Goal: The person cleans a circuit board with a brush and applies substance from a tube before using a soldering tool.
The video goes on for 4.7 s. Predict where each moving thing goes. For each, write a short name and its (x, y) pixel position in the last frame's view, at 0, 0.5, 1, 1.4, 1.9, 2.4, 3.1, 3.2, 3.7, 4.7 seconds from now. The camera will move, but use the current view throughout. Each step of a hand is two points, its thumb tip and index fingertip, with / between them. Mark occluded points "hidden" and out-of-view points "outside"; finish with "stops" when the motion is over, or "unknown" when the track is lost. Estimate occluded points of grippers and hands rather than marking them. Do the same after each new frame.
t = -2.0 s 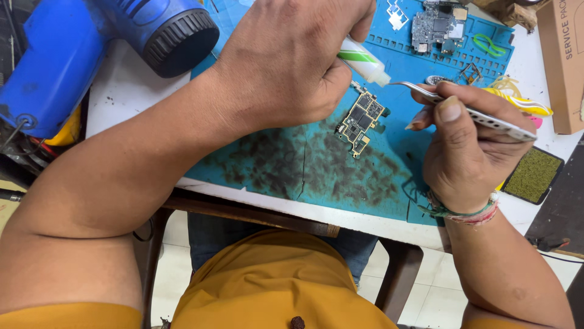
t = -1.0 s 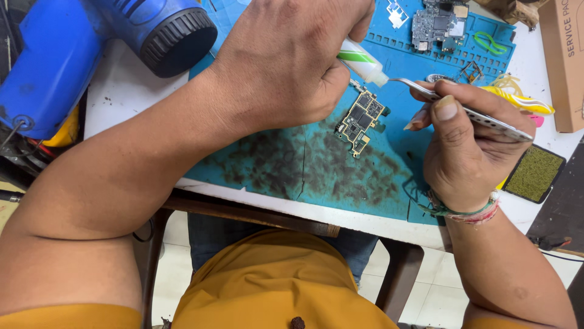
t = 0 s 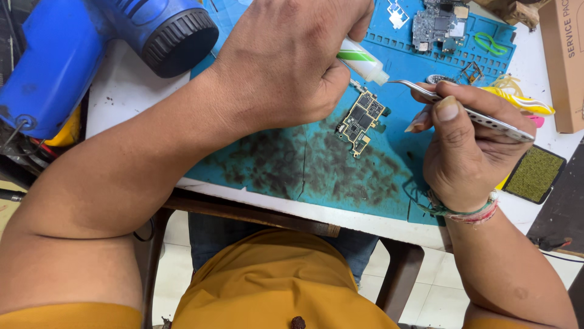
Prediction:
curved metal tweezers: (465, 111) (462, 110) (480, 100) (513, 90) (429, 112) (411, 133) (410, 134) (408, 136) stops
small gold-edged circuit board: (360, 119) (360, 119) (360, 119) (356, 117) (338, 115) stops
left hand: (321, 55)/(339, 40) (323, 53)/(342, 36) (313, 48)/(338, 15) (338, 150)/(355, 84) (325, 145)/(330, 79) (317, 134)/(336, 76) stops
right hand: (450, 104)/(448, 93) (443, 101)/(441, 91) (464, 94)/(460, 85) (509, 85)/(497, 84) (398, 116)/(405, 105) (374, 133)/(378, 129) stops

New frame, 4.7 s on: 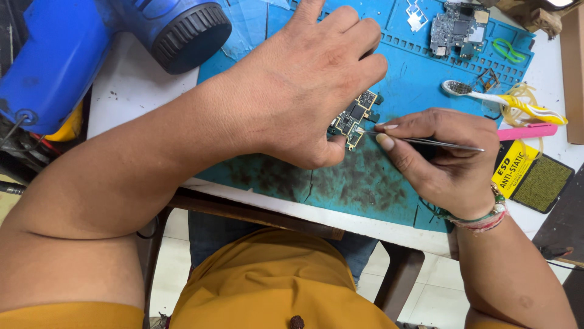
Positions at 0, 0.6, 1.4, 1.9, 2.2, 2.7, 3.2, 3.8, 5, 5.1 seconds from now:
curved metal tweezers: (423, 141) (424, 142) (425, 139) (423, 142) (422, 143) (424, 140) (425, 139) (421, 145) (471, 105) (467, 75)
right hand: (386, 136)/(393, 130) (385, 138)/(392, 133) (386, 137)/(392, 130) (385, 137)/(392, 132) (384, 137)/(391, 132) (384, 137)/(392, 131) (384, 136)/(393, 130) (384, 137)/(392, 132) (432, 100)/(452, 77) (458, 100)/(485, 67)

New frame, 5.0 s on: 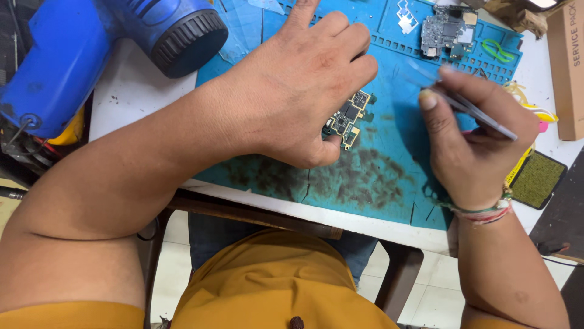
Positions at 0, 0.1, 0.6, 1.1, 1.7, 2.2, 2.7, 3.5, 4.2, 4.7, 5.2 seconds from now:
curved metal tweezers: (464, 103) (459, 74) (432, 89) stops
green soldering iron: hidden hidden hidden hidden outside (454, 152) (443, 154) (441, 161) (434, 163) stops
right hand: (425, 99)/(443, 76) (449, 98)/(475, 65) (546, 121)/(542, 101) (531, 118)/(522, 108) outside/(574, 91) (426, 133)/(441, 129) (416, 143)/(423, 142) (409, 150)/(423, 149) (404, 151)/(416, 147) stops

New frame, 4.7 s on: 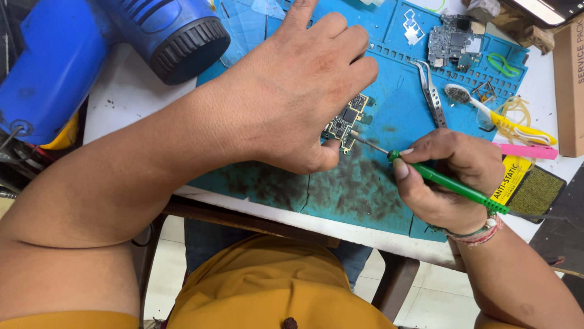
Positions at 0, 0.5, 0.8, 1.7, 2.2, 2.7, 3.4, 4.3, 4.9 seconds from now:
left hand: (332, 143)/(348, 83) (332, 144)/(346, 82) (332, 142)/(348, 82) (332, 143)/(347, 83) (333, 146)/(348, 84) (331, 150)/(343, 98) (330, 152)/(350, 103) (329, 151)/(351, 103) (331, 150)/(349, 98)
right hand: (401, 160)/(414, 157) (401, 160)/(414, 157) (401, 160)/(414, 157) (402, 162)/(414, 158) (414, 158)/(427, 152) (401, 164)/(412, 158) (401, 162)/(412, 159) (404, 160)/(414, 156) (403, 157)/(415, 154)

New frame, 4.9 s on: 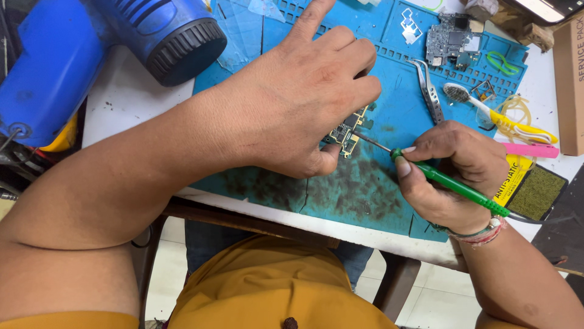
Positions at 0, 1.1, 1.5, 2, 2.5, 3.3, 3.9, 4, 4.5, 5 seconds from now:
green soldering iron: (432, 175) (434, 173) (437, 174) (434, 176) (434, 175) (433, 174) (431, 178) (433, 174) (435, 174) (507, 175)
right hand: (404, 159)/(416, 155) (405, 157)/(417, 155) (407, 160)/(419, 157) (405, 160)/(416, 159) (403, 161)/(416, 159) (402, 161)/(414, 158) (402, 161)/(414, 158) (402, 159)/(415, 158) (407, 158)/(420, 156) (472, 151)/(484, 158)

